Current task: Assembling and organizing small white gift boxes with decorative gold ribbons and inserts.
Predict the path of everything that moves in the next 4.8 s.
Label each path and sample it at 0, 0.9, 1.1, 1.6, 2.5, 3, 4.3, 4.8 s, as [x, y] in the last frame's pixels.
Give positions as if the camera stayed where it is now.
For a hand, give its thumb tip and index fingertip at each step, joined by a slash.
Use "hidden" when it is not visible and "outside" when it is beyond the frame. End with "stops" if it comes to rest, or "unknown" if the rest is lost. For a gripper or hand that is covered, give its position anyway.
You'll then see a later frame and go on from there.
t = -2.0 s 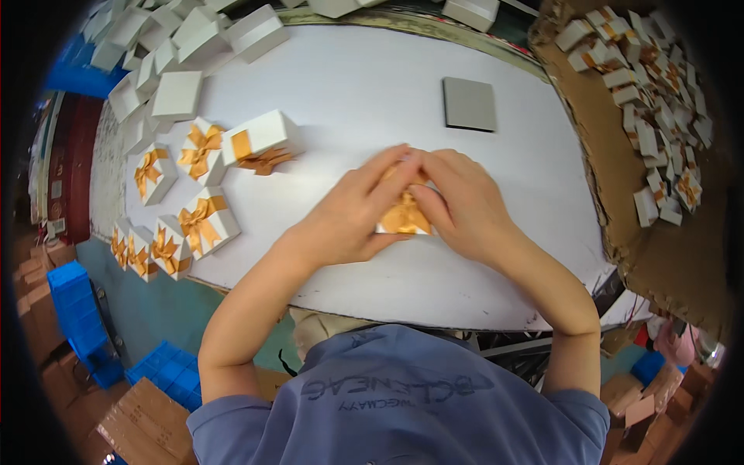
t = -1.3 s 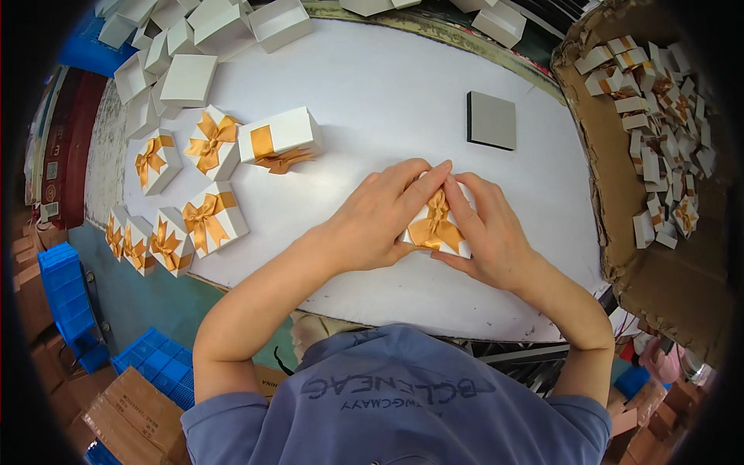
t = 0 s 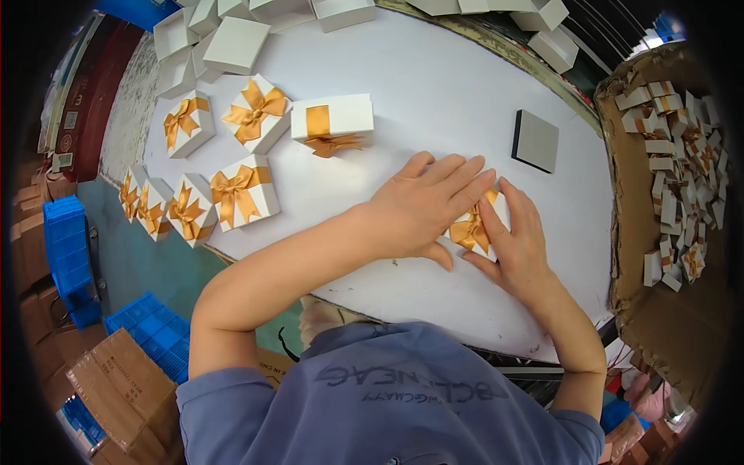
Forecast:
white gift box with gold bow: [332, 122] [332, 122] [332, 122] [185, 208] hidden hidden hidden hidden
white gift box with gold bow: [244, 192] [201, 236] [200, 243] [194, 273] hidden hidden hidden hidden
grey foam insert: [536, 141] [536, 141] [536, 141] [536, 141] [538, 142] [474, 148] [472, 232] [472, 232]
white box base: hidden hidden hidden hidden [234, 48] [322, 89] [467, 230] [467, 230]
large cardboard carton of lids: [672, 203] [672, 203] [672, 203] [672, 203] [672, 203] [672, 203] [672, 203] [721, 234]
left hand: [451, 247]/[489, 181] [159, 122]/[140, 112] [162, 165]/[137, 163] [166, 200]/[150, 170] [197, 189]/[157, 167] [325, 117]/[321, 73] unknown
right hand: [472, 251]/[478, 198] [216, 259]/[195, 186] [230, 114]/[227, 38] [203, 235]/[173, 198] [520, 160]/[555, 125] [484, 177]/[494, 134] [677, 361]/[684, 377] [649, 338]/[654, 332]

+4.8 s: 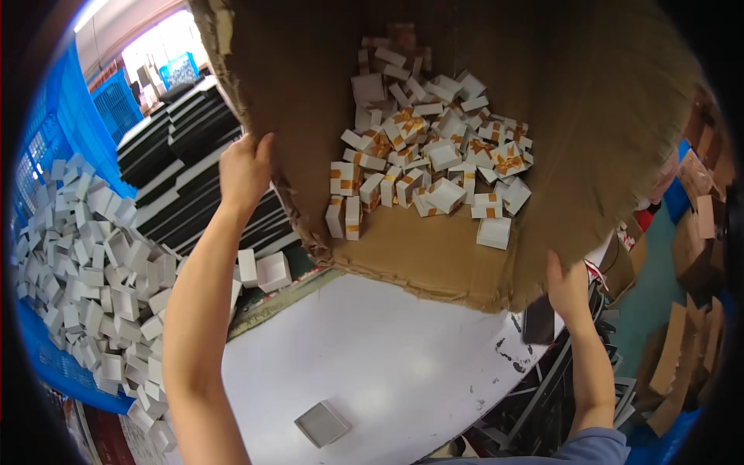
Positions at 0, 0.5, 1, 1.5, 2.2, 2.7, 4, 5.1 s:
grey foam insert: [321, 424] [321, 424] [321, 424] [306, 435] hidden hidden hidden hidden
white box base: [322, 424] [322, 424] [322, 424] [307, 432] hidden hidden hidden hidden
large cardboard carton of lids: [448, 145] [417, 193] [359, 309] stops
white lid with gold bow: hidden hidden [341, 327] [304, 399] [291, 460] hidden hidden hidden
white box base: hidden hidden hidden hidden hidden hidden [313, 442] [347, 455]
white lid with gold bow: hidden hidden hidden hidden hidden hidden [353, 357] [327, 444]
left hand: [268, 135]/[263, 139] [292, 274]/[267, 233] [343, 449]/[310, 413] [321, 445]/[270, 418] outside/[268, 449] outside [335, 462]/[297, 439] [355, 460]/[305, 436]
right hand: [549, 258]/[550, 245] [499, 294]/[539, 254] [361, 343]/[353, 306] [304, 389]/[304, 386] [246, 325]/[211, 301] [158, 251]/[143, 221] [321, 375]/[287, 366] [336, 418]/[328, 411]

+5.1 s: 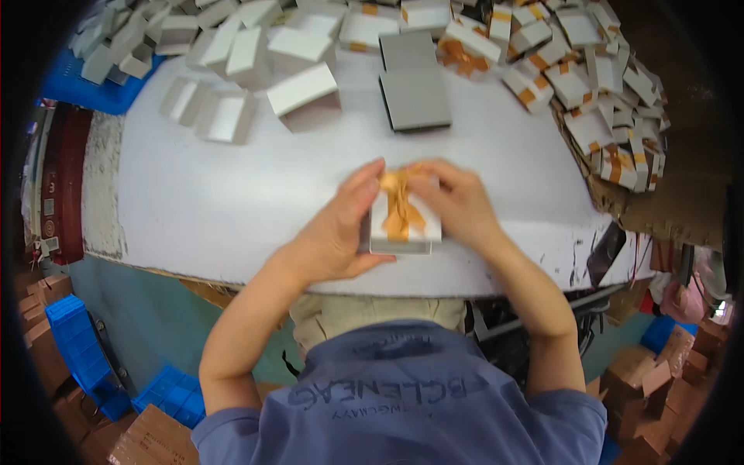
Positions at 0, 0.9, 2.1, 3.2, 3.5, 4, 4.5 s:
white lid with gold bow: [405, 209] [161, 216] stops
white box base: [305, 96] [347, 166] hidden hidden hidden hidden hidden
grey foam insert: [415, 99] [406, 121] hidden hidden hidden hidden hidden
white lid with gold bow: [528, 87] [528, 87] [375, 226] [210, 228] stops
white box base: [226, 116] [226, 116] [226, 116] [339, 205] hidden hidden hidden
grey foam insert: hidden hidden [420, 112] [341, 209] hidden hidden hidden
white lid with gold bow: hidden hidden [525, 89] [515, 115] [392, 216] [292, 217] [205, 220]
white box base: hidden [312, 43] [312, 43] [312, 43] [312, 43] [312, 43] [341, 163]
left hand: [384, 255]/[384, 180] [345, 199]/[325, 137] [357, 255]/[370, 197] [336, 250]/[359, 209] [382, 250]/[389, 176] [304, 190]/[303, 97] [337, 204]/[333, 174]
right hand: [414, 184]/[405, 170] [438, 155]/[430, 140] [399, 204]/[390, 180] [517, 132]/[522, 112] [396, 193]/[397, 179] [436, 146]/[427, 111] [446, 148]/[446, 141]

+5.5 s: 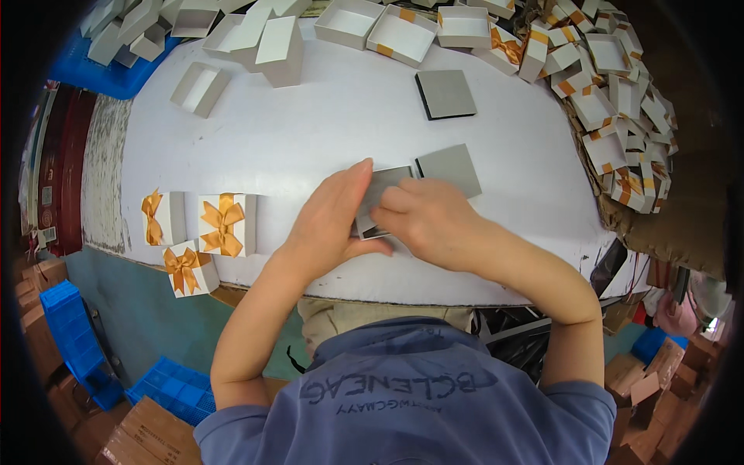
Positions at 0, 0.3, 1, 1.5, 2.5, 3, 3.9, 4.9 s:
white box base: [384, 203] [325, 201] hidden hidden hidden hidden hidden hidden
grey foam insert: [386, 198] [325, 203] hidden hidden hidden hidden hidden hidden
grey foam insert: [450, 171] [450, 171] [450, 171] [458, 121] hidden hidden [356, 174] hidden
grey foam insert: [446, 94] [446, 94] [446, 94] [446, 94] [446, 94] [446, 94] [446, 94] [413, 132]
white lid with gold bow: [402, 35] [399, 43] [333, 186] [156, 169] stops
white box base: [280, 51] [280, 51] [280, 51] [352, 89] hidden hidden [356, 174] hidden
white lid with gold bow: [463, 27] [463, 27] [463, 27] [463, 27] [374, 177] [374, 176] [403, 148] [216, 184]
left hand: [388, 246]/[377, 166] [327, 244]/[339, 208] [325, 232]/[311, 157] [341, 122]/[327, 109] [372, 210]/[375, 124] [363, 205]/[369, 128] [371, 209]/[325, 116] [265, 52]/[243, 44]
right hand: [393, 236]/[398, 231] [408, 68]/[408, 49] [375, 170]/[370, 139] [473, 164]/[472, 139] [371, 154]/[363, 137] [390, 213]/[373, 137] [387, 197]/[393, 114] [428, 164]/[415, 138]

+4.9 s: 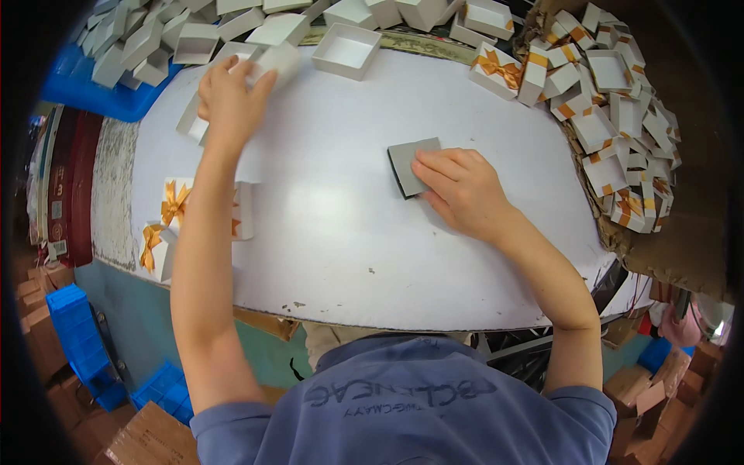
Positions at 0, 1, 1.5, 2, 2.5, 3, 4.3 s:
white lid with gold bow: [498, 71] [391, 183] [315, 173] hidden hidden hidden hidden
stack of grey foam inserts: hidden hidden hidden hidden outside [459, 91] [472, 104]
white box base: hidden hidden [386, 4] [386, 4] [378, 6] [398, 19] [426, 225]
white lid with gold bow: hidden hidden hidden hidden hidden [545, 86] [449, 185]
left hand: [272, 80]/[250, 70] [387, 226]/[361, 141] [319, 212]/[293, 148] [287, 216]/[255, 144] [374, 24]/outside [399, 26]/outside [413, 254]/[414, 182]
right hand: [430, 195]/[417, 170] [420, 217]/[389, 166] [442, 98]/[417, 48] outside outside [471, 122]/[456, 83] [475, 168]/[465, 167]

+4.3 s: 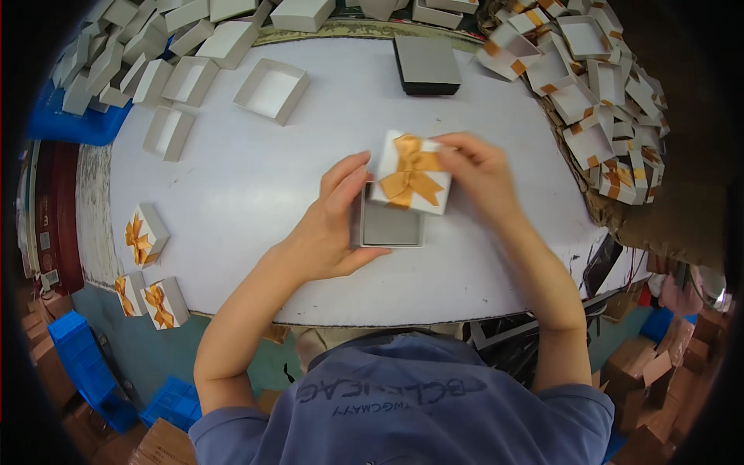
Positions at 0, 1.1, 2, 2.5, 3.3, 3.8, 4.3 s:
stack of grey foam inserts: [427, 65] [427, 65] [427, 65] [396, 82] [390, 91] stops
white lid with gold bow: [413, 172] [230, 216] [230, 216] hidden hidden hidden hidden
white box base: [271, 91] [377, 196] hidden hidden hidden hidden hidden
grey foam insert: [427, 60] [382, 183] hidden hidden hidden hidden hidden
white lid with gold bow: hidden [493, 54] [405, 204] [212, 211] stops
white box base: [169, 133] [169, 133] [169, 133] [169, 133] [320, 200] [357, 202] [347, 206]
grey foam insert: hidden [432, 82] [432, 82] [395, 79] [320, 200] [358, 202] [347, 208]
white lid with gold bow: hidden hidden hidden hidden [548, 65] [520, 95] [474, 136]
left hand: [385, 248]/[373, 174] [381, 213]/[364, 135] [392, 238]/[410, 168] [232, 222]/[185, 166] [320, 246]/[338, 211] [353, 242]/[368, 206] [342, 241]/[349, 196]
right hand: [442, 151]/[432, 151] [400, 210]/[382, 203] [417, 187]/[420, 163] [413, 110]/[410, 74] [558, 106]/[548, 94] [549, 117]/[541, 90] [496, 170]/[491, 118]

